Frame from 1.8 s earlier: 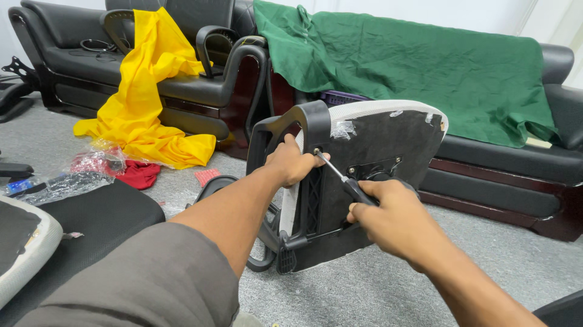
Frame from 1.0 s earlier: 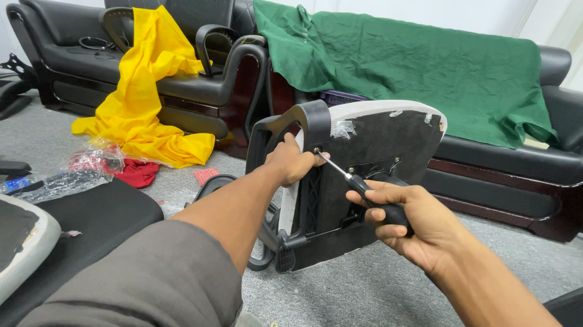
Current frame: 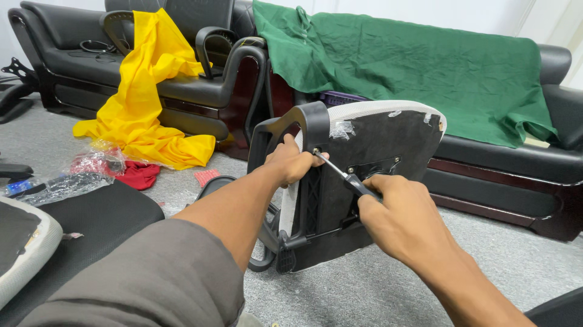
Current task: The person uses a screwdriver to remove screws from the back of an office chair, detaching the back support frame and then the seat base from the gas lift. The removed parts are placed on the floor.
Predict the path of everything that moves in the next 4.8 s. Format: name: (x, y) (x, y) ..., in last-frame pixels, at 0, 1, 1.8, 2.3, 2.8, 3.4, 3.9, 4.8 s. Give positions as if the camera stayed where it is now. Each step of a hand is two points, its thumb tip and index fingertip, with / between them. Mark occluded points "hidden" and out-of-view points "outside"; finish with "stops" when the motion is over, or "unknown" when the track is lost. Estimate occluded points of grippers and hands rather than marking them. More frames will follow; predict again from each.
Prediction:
left hand: (328, 157)/(288, 144) (327, 156)/(286, 139) (325, 156)/(289, 145) (324, 156)/(288, 141) (326, 157)/(288, 141) (325, 156)/(287, 139) (324, 157)/(288, 143) (325, 156)/(302, 133)
right hand: (367, 203)/(367, 201) (350, 194)/(349, 210) (359, 196)/(343, 198) (360, 196)/(349, 195) (358, 207)/(352, 183) (362, 195)/(350, 193) (360, 206)/(357, 180) (348, 208)/(344, 206)

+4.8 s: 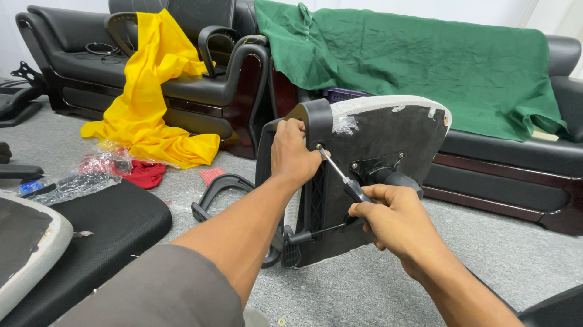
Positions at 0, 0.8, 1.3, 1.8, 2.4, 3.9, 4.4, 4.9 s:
black-handled screwdriver: (354, 190) (358, 211) (368, 206) (341, 180) (333, 205) (326, 269) (281, 265) (233, 259)
black plastic loop armrest: (292, 167) (273, 186) (275, 186) (272, 195) (274, 197) (236, 206) (212, 222) (195, 223)
left hand: (328, 154)/(305, 131) (313, 171)/(292, 159) (310, 176)/(286, 159) (307, 181)/(291, 167) (304, 189)/(285, 179) (229, 173)/(204, 181) (157, 193)/(143, 220) (171, 207)/(154, 232)
right hand: (351, 205)/(348, 204) (358, 227)/(353, 223) (368, 210)/(364, 219) (311, 188)/(314, 185) (316, 215)/(313, 220) (327, 287)/(321, 288) (268, 284)/(267, 285) (214, 221)/(211, 251)

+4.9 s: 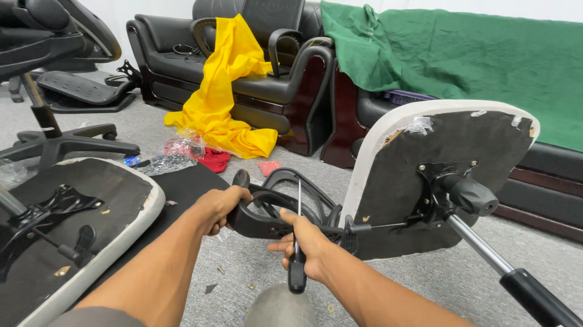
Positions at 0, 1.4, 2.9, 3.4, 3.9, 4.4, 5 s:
black-handled screwdriver: (298, 247) (310, 267) (324, 247) (409, 239) (488, 283) (476, 293) (482, 291)
black plastic loop armrest: (266, 212) (273, 220) (287, 211) stops
left hand: (248, 195)/(234, 215) (290, 235)/(290, 244) (302, 241)/(306, 240) (352, 222)/(359, 223) (383, 253)/(378, 234) (404, 234)/(383, 237) (400, 225)/(379, 237)
right hand: (284, 211)/(279, 238) (300, 245)/(298, 256) (316, 248)/(311, 245) (403, 247)/(395, 243) (473, 263)/(470, 265) (477, 259)/(476, 275) (556, 287)/(528, 287)

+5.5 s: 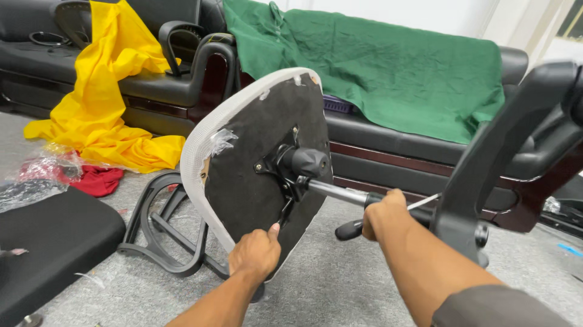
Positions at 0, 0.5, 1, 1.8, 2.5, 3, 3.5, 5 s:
black-handled screwdriver: (359, 227) hidden hidden hidden (356, 273) outside outside (302, 271)
office chair seat with gas lift and wheeled base: (296, 179) (323, 221) (344, 271) (345, 281) (346, 296) stops
left hand: (275, 224)/(266, 247) (328, 268)/(335, 292) (339, 318)/outside outside (317, 321)/(304, 310) outside outside outside/(286, 300)
right hand: (371, 196)/(363, 200) (368, 153)/(389, 156) (352, 202)/(378, 195) (349, 204)/(365, 195) (358, 291)/(360, 290) outside outside/(340, 324) (292, 268)/(310, 259)

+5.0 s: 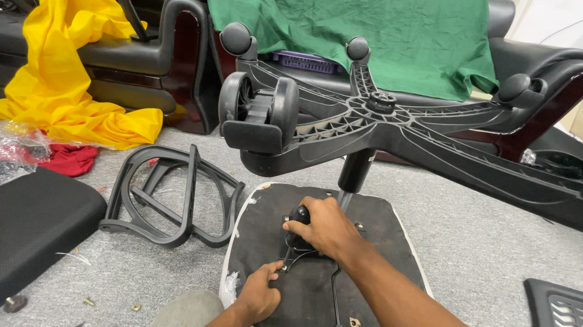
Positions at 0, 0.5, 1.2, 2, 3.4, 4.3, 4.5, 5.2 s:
black-handled screwdriver: (295, 229) (291, 233) (302, 246) (302, 246) (303, 238) stops
left hand: (271, 294)/(281, 262) (268, 297)/(281, 263) (266, 298)/(282, 264) (271, 305)/(283, 267) (269, 306)/(279, 260) (269, 308)/(281, 262) stops
right hand: (285, 226)/(302, 218) (279, 231)/(295, 216) (315, 247)/(305, 237) (303, 242)/(309, 227) (301, 239)/(305, 223) (297, 223)/(310, 213) (294, 223)/(308, 211) (299, 231)/(318, 224)

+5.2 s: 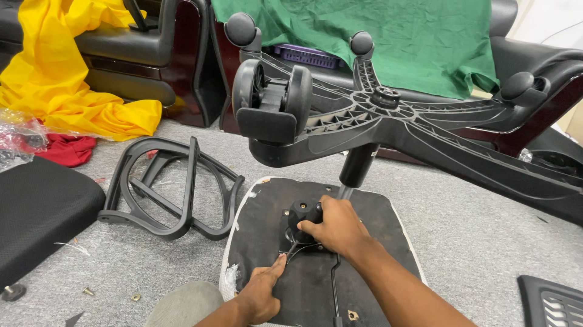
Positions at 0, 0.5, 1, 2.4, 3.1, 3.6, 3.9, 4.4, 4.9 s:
black-handled screwdriver: (302, 233) (306, 230) (306, 231) (293, 226) (297, 222) (294, 221) (296, 220) (289, 222) (286, 226)
right hand: (302, 226)/(321, 219) (304, 234)/(310, 218) (307, 220)/(322, 219) (290, 223)/(299, 195) (300, 208)/(297, 183) (298, 213)/(292, 184) (300, 212)/(302, 187) (288, 216)/(287, 189) (281, 215)/(283, 192)

